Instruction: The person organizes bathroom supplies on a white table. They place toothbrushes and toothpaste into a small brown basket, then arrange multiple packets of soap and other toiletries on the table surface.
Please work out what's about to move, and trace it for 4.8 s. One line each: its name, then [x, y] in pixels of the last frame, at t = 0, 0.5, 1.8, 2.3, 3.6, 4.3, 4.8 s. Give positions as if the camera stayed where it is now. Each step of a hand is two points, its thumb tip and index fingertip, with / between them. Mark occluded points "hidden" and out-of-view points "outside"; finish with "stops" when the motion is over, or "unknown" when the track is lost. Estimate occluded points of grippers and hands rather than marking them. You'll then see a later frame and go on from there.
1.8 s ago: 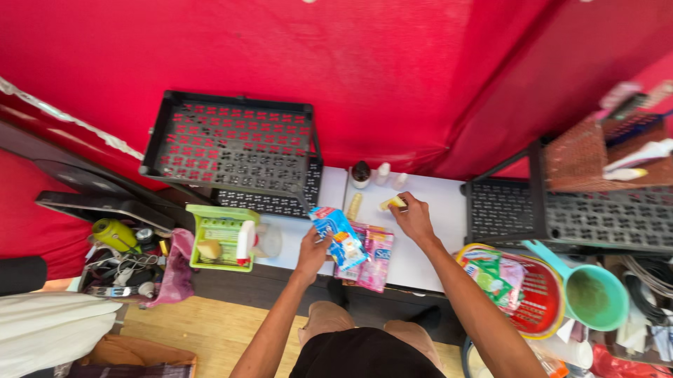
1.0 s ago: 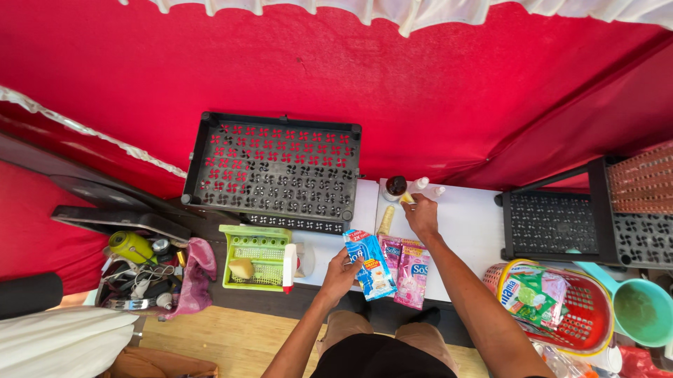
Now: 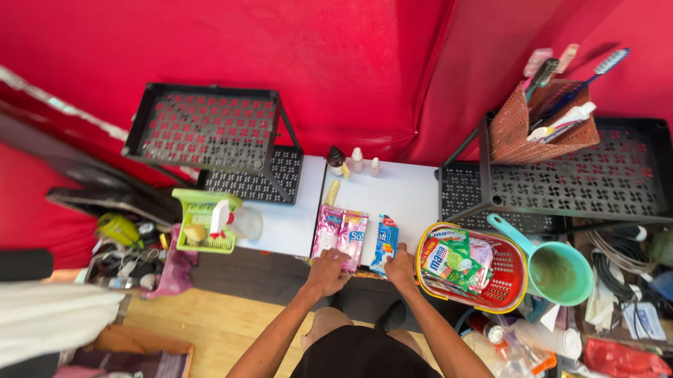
green Mama soap packet: [450, 265] [450, 265] [468, 259] [522, 257] [383, 199] [374, 190] [370, 191]
green Mama soap packet: hidden hidden hidden [494, 268] [313, 216] [309, 213] [309, 212]
left hand: [345, 277]/[347, 259] [344, 271]/[357, 252] [424, 251]/[414, 246] [497, 254]/[493, 247] [301, 214]/[304, 213] stops
right hand: [389, 257]/[397, 248] [381, 252]/[389, 241] [476, 260]/[480, 246] [532, 263]/[524, 252] [387, 206]/[385, 206] [387, 203]/[388, 207] [388, 199]/[394, 201]

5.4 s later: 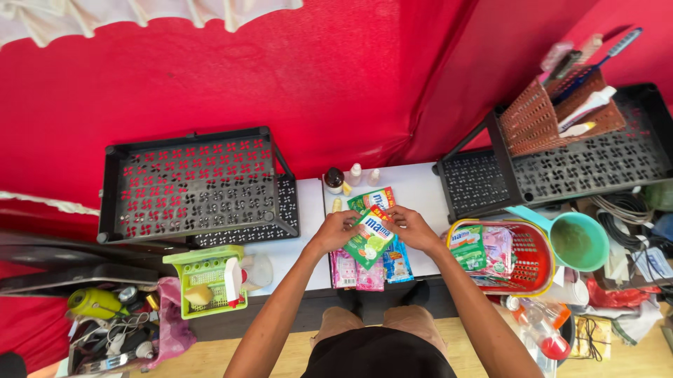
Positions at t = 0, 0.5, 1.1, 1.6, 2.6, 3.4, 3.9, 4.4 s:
green Mama soap packet: [371, 235] [375, 211] [365, 212] [360, 208] stops
green Mama soap packet: [467, 249] [467, 249] [467, 249] [467, 249] [461, 244] [514, 252] [423, 279] [362, 227]
left hand: [362, 228]/[361, 217] [341, 261]/[343, 253] [316, 281]/[318, 275] [324, 270]/[327, 263] [449, 254]/[441, 241] [487, 269]/[479, 266] [397, 290]/[391, 281] [346, 239]/[341, 234]
right hand: [382, 224]/[383, 217] [393, 206]/[397, 208] [380, 206]/[388, 210] [376, 208]/[387, 211] [468, 240]/[479, 231] [530, 267]/[523, 248] [451, 282]/[447, 279] [387, 231]/[390, 224]

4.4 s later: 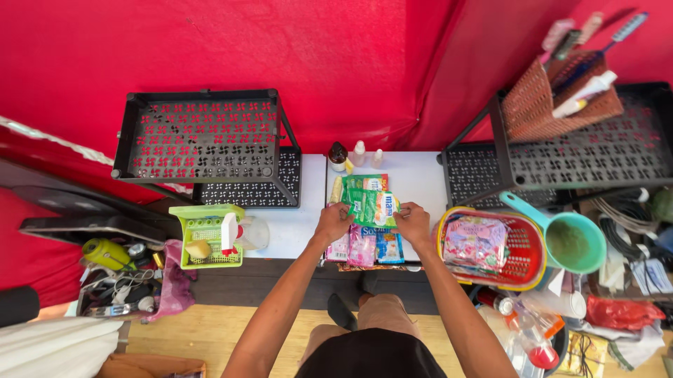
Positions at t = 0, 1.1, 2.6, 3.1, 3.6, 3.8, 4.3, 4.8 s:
green Mama soap packet: [370, 207] [372, 182] stops
Lifebuoy soap bar: hidden hidden hidden hidden [512, 243] [519, 237] [472, 242] [421, 177]
left hand: [353, 217]/[349, 212] [340, 228]/[347, 223] [477, 271]/[480, 266] [467, 228]/[470, 224] [494, 240]/[488, 230] [502, 239]/[495, 237] [449, 254]/[447, 249] [402, 206]/[401, 198]
right hand: [394, 214]/[398, 208] [396, 225]/[399, 219] [508, 287]/[512, 279] [483, 252]/[482, 247] [518, 237]/[516, 232] [521, 236]/[518, 224] [488, 246]/[488, 245] [435, 182]/[436, 181]

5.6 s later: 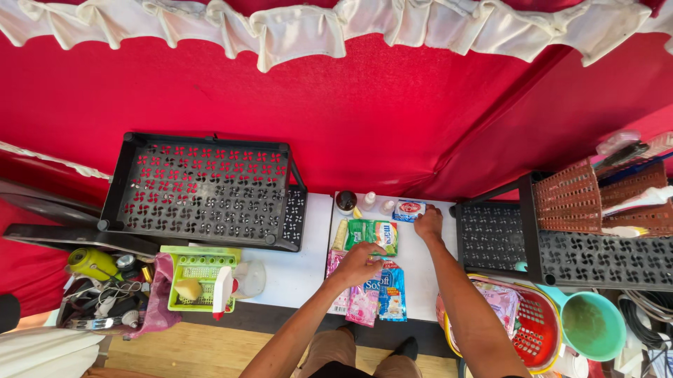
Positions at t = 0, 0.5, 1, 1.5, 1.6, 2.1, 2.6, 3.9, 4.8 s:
bundle of pink sachets: [496, 307] [496, 307] [496, 307] [483, 304] [484, 300] [493, 307] [529, 328] [401, 289] [431, 242]
left hand: [383, 264]/[385, 254] [407, 259]/[409, 252] [484, 322]/[484, 310] [467, 310]/[453, 288] [470, 309]/[455, 285] [465, 298]/[463, 291] [495, 307]/[492, 303] [375, 283]/[371, 270] [413, 239]/[406, 227]
right hand: [419, 212]/[425, 203] [439, 236]/[443, 222] [576, 355]/[570, 344] [502, 304]/[512, 305] [503, 301]/[511, 303] [508, 307]/[518, 310] [538, 315]/[546, 314] [415, 311]/[411, 303] [418, 338]/[415, 340]

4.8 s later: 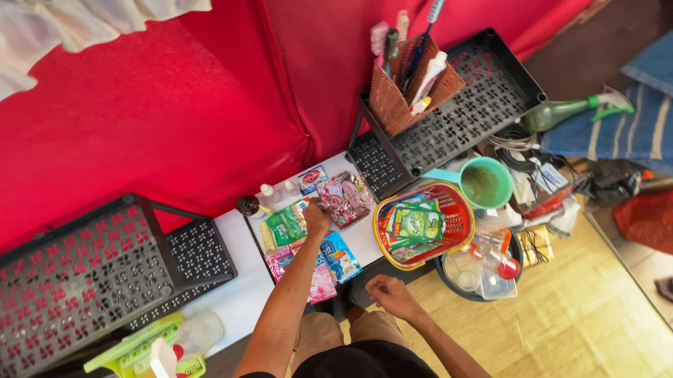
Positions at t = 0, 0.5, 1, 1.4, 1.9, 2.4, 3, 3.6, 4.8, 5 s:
green Sunlight soap packet: [416, 224] [416, 224] [403, 217] [405, 222] [409, 220] [442, 211] [431, 204] [325, 213] hidden hidden
green Mama soap packet: hidden hidden hidden hidden hidden [423, 203] [338, 227] [264, 281] [292, 228] [298, 215]
left hand: [332, 205]/[321, 198] [340, 207]/[329, 197] [386, 220]/[383, 212] [387, 229]/[383, 221] [387, 243]/[384, 235] [416, 208]/[417, 203] [324, 235]/[325, 232] [241, 289]/[246, 288] [273, 215]/[275, 211] [266, 225]/[263, 215]
right hand: [366, 286]/[367, 289] [410, 263]/[407, 263] [425, 213]/[423, 205] [423, 223]/[421, 198] [430, 215]/[424, 205] [463, 211]/[458, 204] [451, 210]/[441, 202] [334, 217]/[333, 212] [305, 215]/[301, 205] [318, 204]/[319, 200]

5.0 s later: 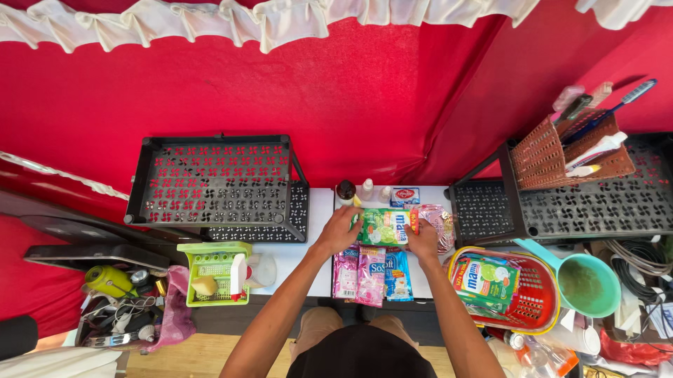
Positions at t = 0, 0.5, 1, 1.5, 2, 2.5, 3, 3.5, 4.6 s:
green Mama soap packet: [485, 280] [485, 280] [485, 280] [485, 280] [495, 281] [478, 277] [505, 284] [538, 271] [572, 272]
green Mama soap packet: hidden hidden hidden hidden hidden hidden [465, 279] [474, 285] [502, 290]
left hand: [361, 221]/[362, 212] [325, 269]/[330, 263] [360, 263]/[365, 260] [461, 303]/[458, 293] [471, 291]/[468, 279] [468, 274]/[463, 268] [458, 303]/[446, 279] [459, 295]/[447, 279] [485, 281]/[471, 272]
right hand: [405, 226]/[407, 223] [391, 229]/[411, 216] [407, 242]/[424, 225] [517, 332]/[523, 328] [521, 294]/[526, 282] [503, 282]/[511, 259] [548, 288]/[537, 271] [581, 274]/[580, 269] [598, 298]/[586, 284]

